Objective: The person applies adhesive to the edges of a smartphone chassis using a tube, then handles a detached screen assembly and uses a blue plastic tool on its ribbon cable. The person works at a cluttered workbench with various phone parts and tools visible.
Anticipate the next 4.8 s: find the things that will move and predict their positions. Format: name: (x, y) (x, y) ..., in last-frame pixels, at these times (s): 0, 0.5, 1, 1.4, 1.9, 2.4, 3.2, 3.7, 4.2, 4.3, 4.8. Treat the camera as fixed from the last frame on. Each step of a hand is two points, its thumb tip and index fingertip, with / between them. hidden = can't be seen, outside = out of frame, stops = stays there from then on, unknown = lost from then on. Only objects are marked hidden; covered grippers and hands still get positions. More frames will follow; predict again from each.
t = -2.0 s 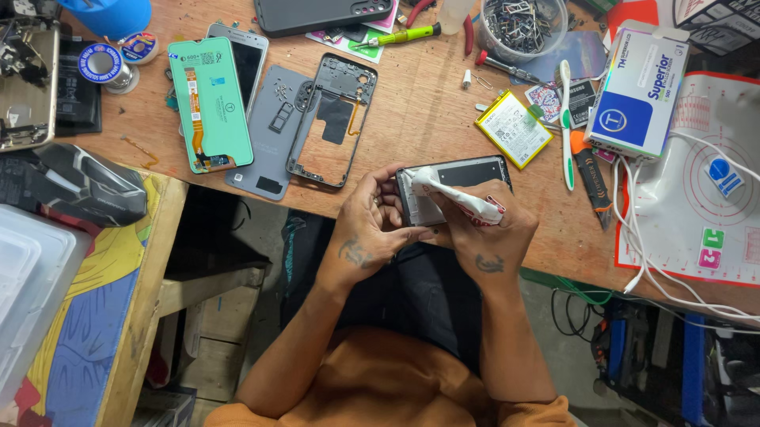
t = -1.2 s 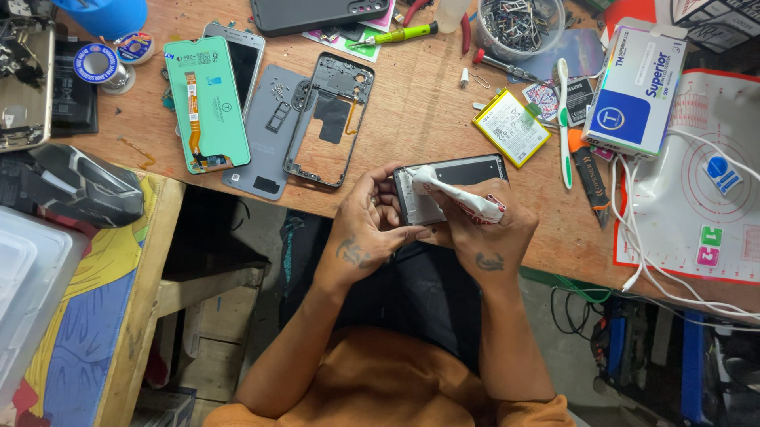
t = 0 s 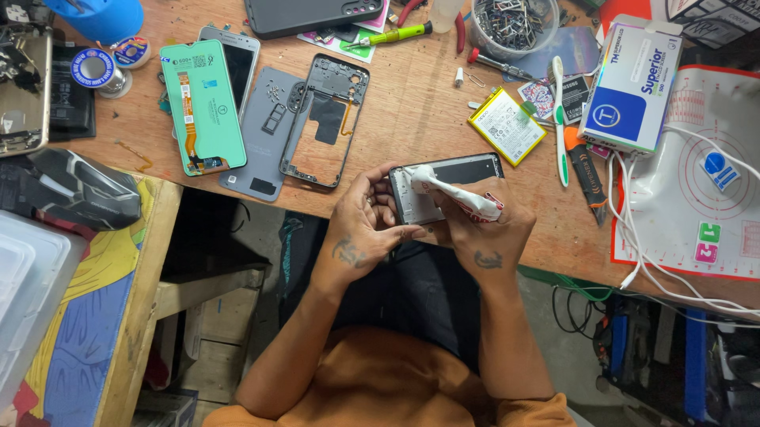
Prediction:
white and red adhesive tube: (454, 195) (455, 194) (456, 194) (463, 193) (461, 192) (463, 192) (470, 191) stops
right hand: (438, 192)/(454, 191) (438, 193)/(456, 193) (440, 193)/(454, 192) (447, 189)/(462, 190) (444, 190)/(460, 189) (445, 190)/(462, 191) (452, 189)/(473, 191) (454, 188)/(473, 192) (457, 186)/(476, 192) (456, 186)/(474, 192) (449, 192)/(466, 189)

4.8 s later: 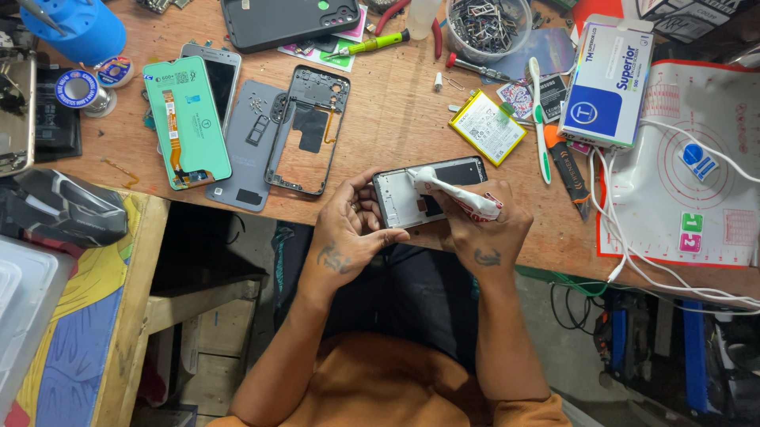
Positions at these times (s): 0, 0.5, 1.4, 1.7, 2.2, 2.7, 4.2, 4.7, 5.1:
white and red adhesive tube: (455, 192) (464, 193) (471, 193) (470, 193) (472, 191) (473, 191) (485, 189) stops
right hand: (435, 194)/(451, 191) (445, 189)/(464, 194) (450, 187)/(468, 193) (450, 187)/(467, 192) (453, 187)/(471, 194) (454, 187)/(469, 192) (464, 184)/(480, 189) stops

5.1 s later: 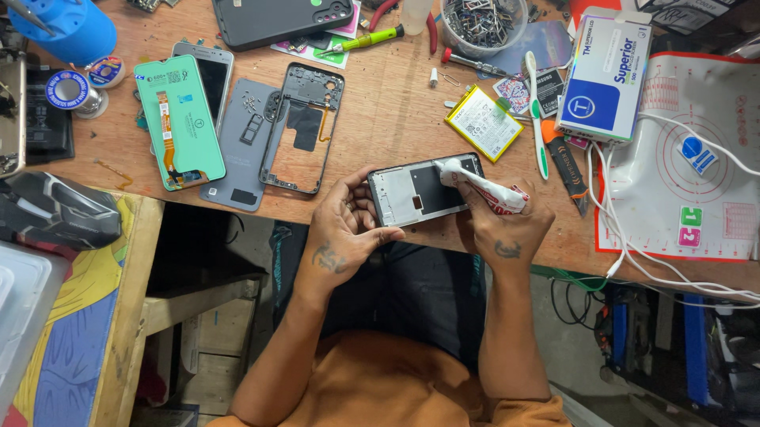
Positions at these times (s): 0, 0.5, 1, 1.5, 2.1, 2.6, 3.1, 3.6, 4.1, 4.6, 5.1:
black and silver phone chassis: (427, 190) (427, 190) (427, 190) (428, 190) (428, 190) (428, 190) (418, 171) (411, 197) (411, 205) (412, 207) (423, 189)
white and red adhesive tube: (482, 186) (484, 185) (487, 184) (490, 185) (486, 185) (492, 185) (513, 184) (497, 189) (441, 174) (448, 171) (467, 180)
left hand: (403, 233)/(373, 168) (403, 232)/(373, 169) (403, 233)/(373, 168) (403, 231)/(373, 167) (404, 232)/(374, 168) (404, 231)/(373, 167) (395, 206)/(353, 147) (375, 161)/(365, 145) (379, 169)/(374, 149) (378, 171)/(367, 145) (388, 193)/(371, 172)
right hand: (462, 179)/(479, 187) (463, 180)/(480, 186) (466, 180)/(480, 186) (465, 182)/(483, 186) (466, 180)/(483, 187) (470, 179)/(487, 184) (491, 182)/(508, 178) (475, 188)/(487, 189) (418, 175)/(432, 171) (424, 170)/(442, 169) (445, 176)/(462, 182)

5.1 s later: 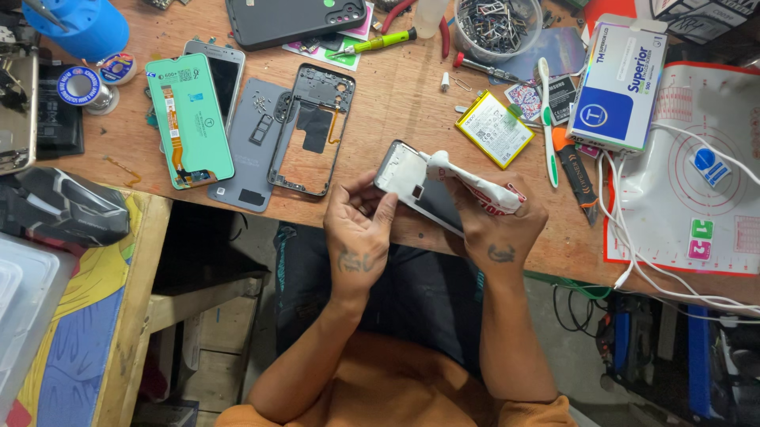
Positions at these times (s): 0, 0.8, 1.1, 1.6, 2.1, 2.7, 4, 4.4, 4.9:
white and red adhesive tube: (475, 184) (471, 191) (456, 181) (450, 179) stops
left hand: (395, 195)/(378, 174) (400, 218)/(378, 181) stops
right hand: (452, 179)/(469, 186) (452, 189)/(465, 191) (437, 183)/(451, 179) (431, 179)/(452, 181) (431, 179)/(453, 180) (428, 179)/(453, 182) (427, 182)/(447, 178) stops

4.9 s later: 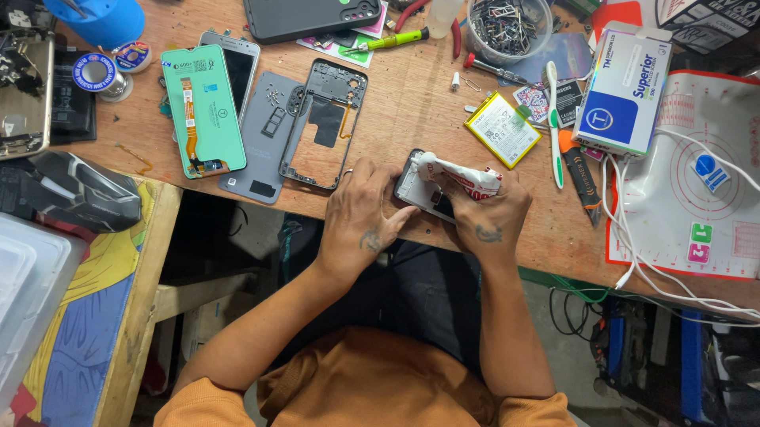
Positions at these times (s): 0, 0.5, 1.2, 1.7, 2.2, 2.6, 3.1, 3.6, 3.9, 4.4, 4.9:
white and red adhesive tube: (458, 176) (458, 176) (455, 178) (454, 184) (454, 183) (455, 183) (454, 185) (451, 189) (455, 185) (449, 190) (449, 191)
right hand: (440, 175)/(459, 173) (440, 178)/(457, 174) (439, 182)/(457, 180) (439, 187)/(452, 182) (440, 187)/(450, 177) (440, 186)/(449, 177) (437, 191)/(444, 180) (440, 191)/(456, 185) (441, 187)/(448, 178) (438, 196)/(452, 190) (441, 198)/(443, 188)

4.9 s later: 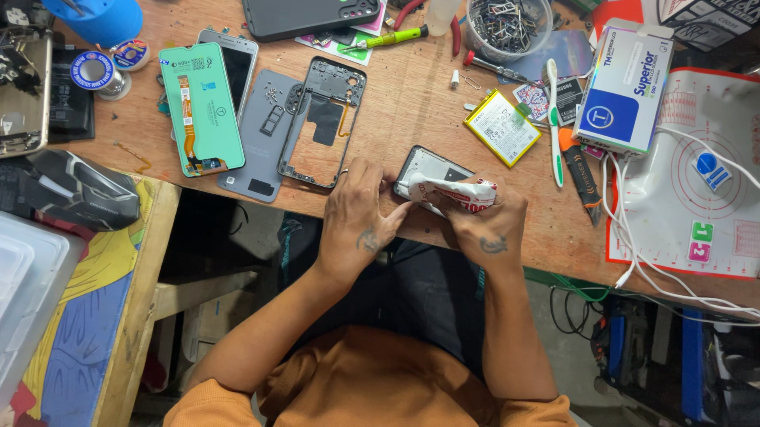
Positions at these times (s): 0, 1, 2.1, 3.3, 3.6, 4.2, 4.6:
black and silver phone chassis: (445, 192) (444, 193) (459, 196) (426, 190) (428, 191) (432, 194) (435, 194)
white and red adhesive tube: (450, 190) (449, 188) (535, 178) (516, 187) (488, 156) stops
left hand: (411, 208)/(388, 183) (407, 208)/(389, 180) (441, 255)/(415, 204) (392, 165)/(398, 130) (398, 172)/(398, 137) (412, 177)/(408, 154) (414, 174)/(410, 153)
right hand: (442, 196)/(443, 186) (438, 198)/(437, 187) (517, 186)/(541, 168) (499, 187)/(509, 179) (462, 155)/(478, 154) (464, 157)/(480, 156) (461, 156)/(485, 162)

